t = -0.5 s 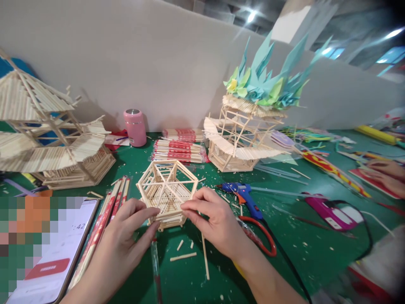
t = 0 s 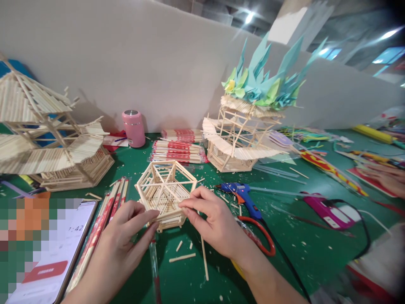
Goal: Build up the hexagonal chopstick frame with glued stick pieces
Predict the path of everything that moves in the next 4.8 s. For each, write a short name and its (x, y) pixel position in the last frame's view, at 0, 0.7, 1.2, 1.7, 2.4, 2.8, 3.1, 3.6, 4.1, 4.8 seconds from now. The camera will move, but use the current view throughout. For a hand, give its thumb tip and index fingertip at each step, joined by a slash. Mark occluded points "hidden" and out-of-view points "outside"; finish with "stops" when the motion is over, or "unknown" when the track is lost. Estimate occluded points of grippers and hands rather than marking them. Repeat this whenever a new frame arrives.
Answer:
short wooden stick piece: (168, 214) (169, 216) (169, 215) (168, 215) (169, 216) (170, 216) (170, 216) (168, 217) (175, 214) (204, 242)
left hand: (155, 221)/(163, 216) (157, 223)/(161, 218) (158, 220)/(162, 219) (156, 223)/(161, 217) (156, 222)/(162, 216) (157, 222)/(163, 220) (157, 222)/(162, 222) (156, 224)/(162, 219) (172, 218)/(174, 213) (181, 214)/(182, 217)
right hand: (186, 209)/(176, 208) (185, 214)/(177, 208) (185, 212)/(178, 209) (185, 211)/(179, 210) (186, 213)/(178, 212) (187, 214)/(179, 207) (188, 215)/(180, 208) (187, 215)/(178, 210) (189, 217)/(179, 211) (256, 216)/(254, 212)

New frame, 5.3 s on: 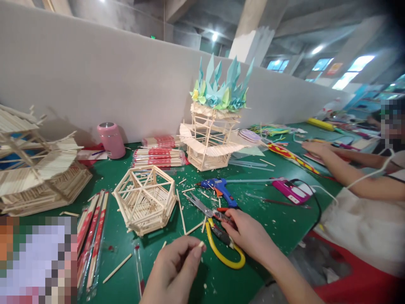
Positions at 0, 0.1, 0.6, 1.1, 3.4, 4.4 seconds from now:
short wooden stick piece: (200, 247) (200, 236) (180, 219) (180, 222) (184, 229) (181, 224)
scissors with red and yellow handles: (216, 223) (217, 222) (222, 239) (216, 253) (213, 257) (217, 252)
left hand: (202, 245)/(204, 261) (206, 233)/(207, 247) (180, 219)/(184, 220) (181, 227)/(188, 224) (185, 229)/(194, 235) (181, 229)/(187, 225)
right hand: (227, 222)/(224, 222) (229, 219)/(228, 224) (225, 281)/(215, 229) (222, 285)/(211, 229) (213, 290)/(207, 233) (213, 283)/(212, 229)

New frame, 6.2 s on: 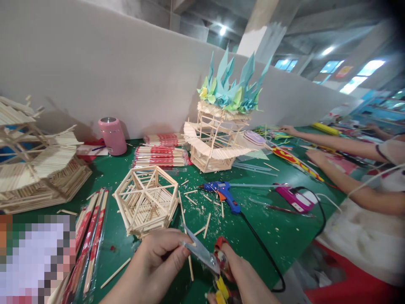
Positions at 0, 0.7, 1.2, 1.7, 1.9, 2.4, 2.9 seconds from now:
short wooden stick piece: (187, 246) (197, 251) (191, 239) (181, 257) (169, 246) (141, 223) (144, 224)
scissors with red and yellow handles: (218, 272) (216, 270) (223, 223) (217, 221) stops
left hand: (201, 244)/(206, 263) (197, 247)/(204, 266) (192, 238)/(197, 243) (173, 260)/(185, 229) (156, 269)/(171, 233) (126, 241)/(128, 221) (133, 227)/(140, 224)
right hand: (212, 298)/(206, 257) (201, 288)/(205, 265) (225, 239)/(226, 217) (190, 259)/(181, 258) (170, 260)/(167, 259) (156, 218)/(153, 224) (156, 216)/(153, 224)

